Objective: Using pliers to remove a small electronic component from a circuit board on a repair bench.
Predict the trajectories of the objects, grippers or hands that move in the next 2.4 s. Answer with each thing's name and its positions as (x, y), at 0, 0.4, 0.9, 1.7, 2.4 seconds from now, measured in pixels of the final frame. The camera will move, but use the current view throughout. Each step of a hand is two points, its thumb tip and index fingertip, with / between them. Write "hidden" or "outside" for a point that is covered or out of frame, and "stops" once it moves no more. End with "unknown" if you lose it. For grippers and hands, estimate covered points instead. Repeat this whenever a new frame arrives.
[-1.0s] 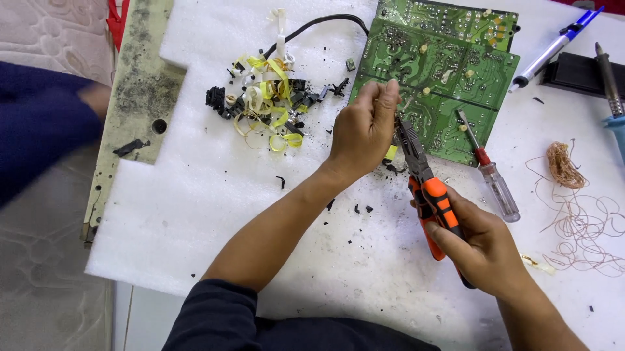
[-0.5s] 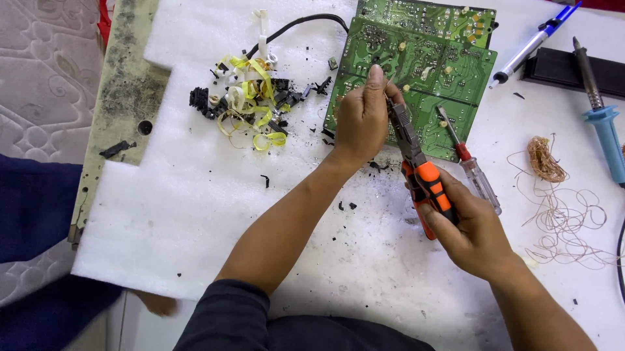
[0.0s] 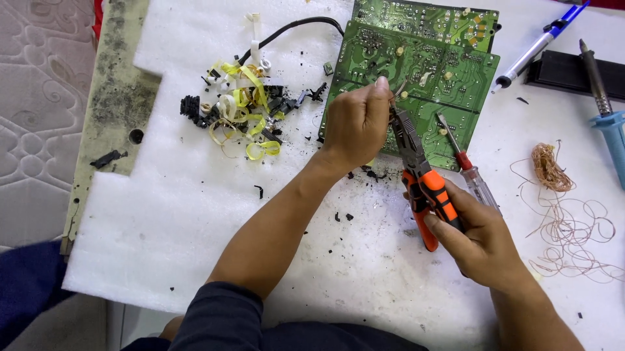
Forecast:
orange and black pliers: (421, 176) (422, 175) (420, 176) (512, 144) (488, 166)
small black component with copper coil: (393, 109) (391, 113) (389, 114) (387, 98) (420, 131)
left hand: (383, 85)/(387, 117) (376, 87)/(400, 112) (373, 84)/(401, 111) (376, 79)/(405, 83) (413, 140)/(431, 123)
right hand: (431, 221)/(425, 178) (438, 221)/(422, 181) (438, 215)/(417, 180) (523, 164)/(527, 138) (444, 154)/(439, 103)

